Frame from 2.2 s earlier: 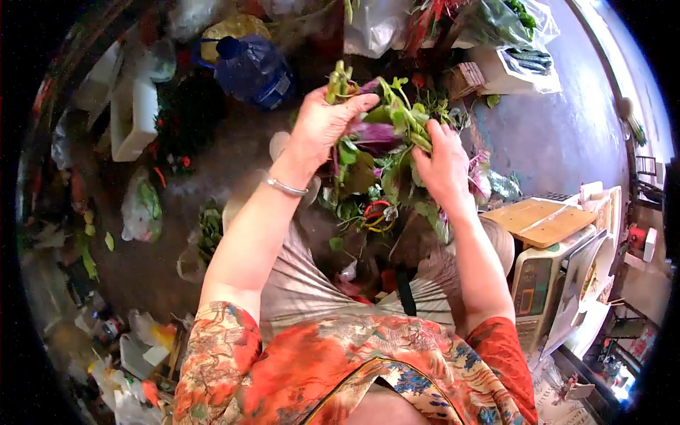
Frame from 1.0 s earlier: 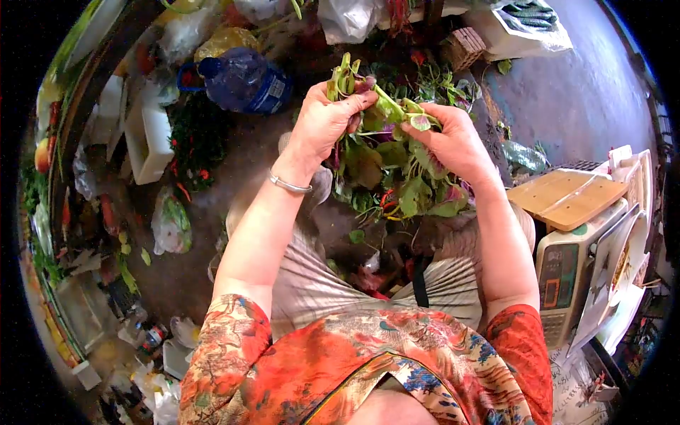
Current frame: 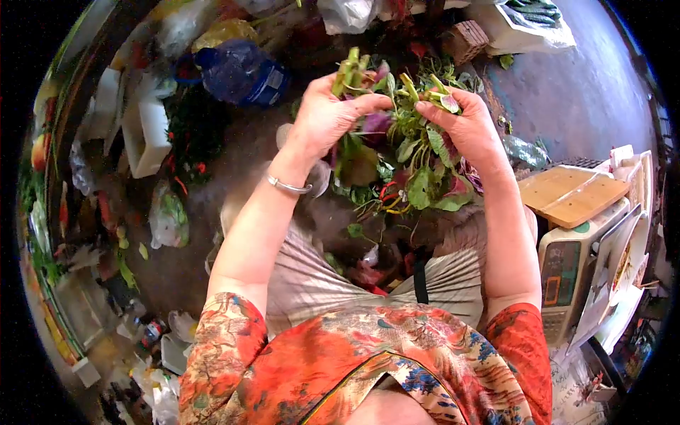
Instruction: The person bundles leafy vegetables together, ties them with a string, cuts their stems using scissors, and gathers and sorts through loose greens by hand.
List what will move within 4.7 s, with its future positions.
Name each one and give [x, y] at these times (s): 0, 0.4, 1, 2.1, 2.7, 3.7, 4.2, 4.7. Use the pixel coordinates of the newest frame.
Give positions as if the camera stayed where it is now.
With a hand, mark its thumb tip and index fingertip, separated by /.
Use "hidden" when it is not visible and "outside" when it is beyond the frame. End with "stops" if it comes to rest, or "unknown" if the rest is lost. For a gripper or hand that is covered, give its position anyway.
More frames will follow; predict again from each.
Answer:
bunch of green and purple leafy vegetables: [356, 117] [361, 108] [358, 111] [387, 124] [363, 119] [343, 114] [363, 114] [363, 117]
small handful of leafy stems: [427, 138] [428, 134] [426, 127] [439, 125] [428, 129] [423, 120] [434, 104] [432, 106]
left hand: [386, 97]/[381, 81] [369, 75]/[373, 70] [385, 93]/[381, 75] [415, 118]/[414, 97] [384, 89]/[382, 85] [360, 70]/[352, 80] [380, 82]/[382, 82] [383, 87]/[384, 82]
right hand: [420, 105]/[417, 100] [431, 106]/[425, 88] [422, 103]/[417, 94] [443, 83]/[430, 77] [408, 108]/[407, 101] [431, 106]/[436, 99] [426, 101]/[431, 97] [424, 96]/[429, 77]

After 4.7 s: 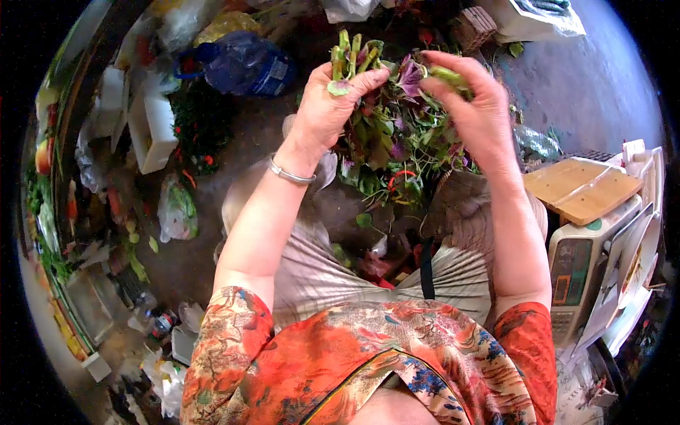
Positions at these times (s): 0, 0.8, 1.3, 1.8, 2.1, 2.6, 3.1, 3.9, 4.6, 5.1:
bunch of green and purple leafy vegetables: [363, 106] [374, 119] [381, 119] [377, 117] [340, 92] [365, 110] [389, 113] [330, 115] [342, 83] [358, 107]
small handful of leafy stems: [436, 93] [434, 112] [421, 112] hidden hidden hidden hidden hidden hidden hidden
left hand: [383, 74]/[384, 69] [391, 83]/[395, 86] [406, 91]/[401, 84] [395, 91]/[393, 87] [390, 100]/[390, 83] [395, 83]/[388, 76] [386, 73]/[390, 72] [320, 58]/[321, 93] [329, 64]/[329, 80] [358, 87]/[350, 93]
right hand: [427, 83]/[432, 62] [432, 93]/[441, 49] [396, 122]/[404, 59] [419, 94]/[414, 89] [420, 103]/[420, 109] [417, 90]/[415, 83] [431, 74]/[426, 65] [374, 106]/[374, 101] [449, 99]/[451, 91] [465, 95]/[466, 88]

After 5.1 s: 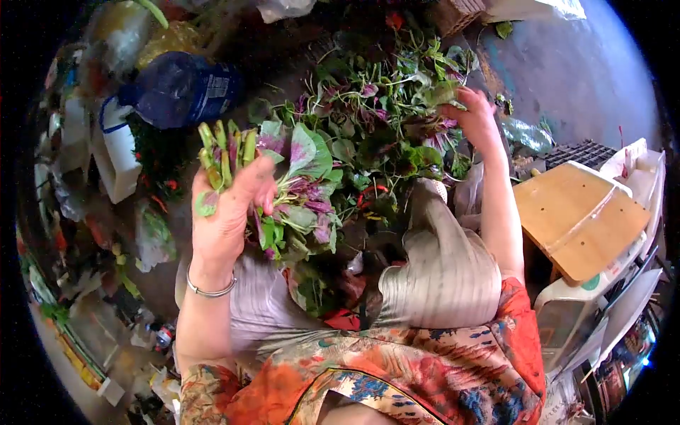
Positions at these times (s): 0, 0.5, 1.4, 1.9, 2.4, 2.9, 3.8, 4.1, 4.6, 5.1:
bunch of green and purple leafy vegetables: [271, 186] [272, 169] [289, 176] [280, 170] [294, 180] [315, 185] [283, 171] [285, 173] [304, 160] [304, 164]
long purple-leaved sprig: [444, 104] [364, 151] [350, 192] hidden hidden hidden hidden hidden hidden hidden
green leafy sprig: hidden hidden hidden hidden hidden [407, 97] [313, 136] hidden hidden hidden
left hand: [264, 157]/[261, 160] [299, 147]/[288, 132] [307, 142]/[298, 132] [287, 132]/[283, 124] [303, 150]/[305, 144] [303, 171]/[303, 177] [299, 152]/[292, 136] [300, 159]/[293, 145] [278, 155]/[289, 158] [294, 160]/[277, 146]
right hand: [443, 103]/[444, 93] [344, 121]/[331, 118] [317, 150]/[297, 119] [326, 170]/[323, 152] [327, 168]/[317, 161] [408, 101]/[407, 83] [330, 143]/[322, 142] [319, 178]/[315, 166] [405, 78]/[407, 57] [424, 65]/[425, 61]

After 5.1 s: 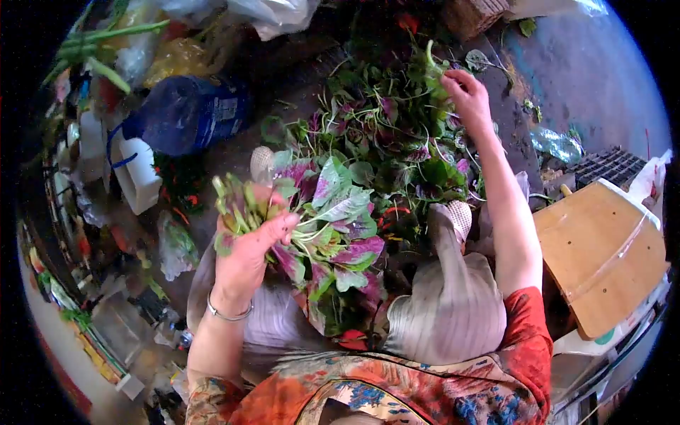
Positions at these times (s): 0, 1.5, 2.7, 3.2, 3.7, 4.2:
bunch of green and purple leafy vegetables: [303, 221] [272, 228] [285, 220] [300, 229] [306, 251] [286, 231]
cluster of broad green leaves: hidden hidden [439, 181] [439, 181] [462, 125] hidden
left hand: [291, 220]/[274, 201] [273, 222]/[270, 206] [275, 202]/[288, 195] [285, 224]/[296, 212] [304, 250]/[306, 234] [294, 226]/[285, 218]
right hand: [444, 78]/[445, 72] [392, 133]/[376, 114] [341, 202]/[333, 203] [388, 167]/[369, 147] [462, 136]/[464, 118] [375, 181]/[351, 158]

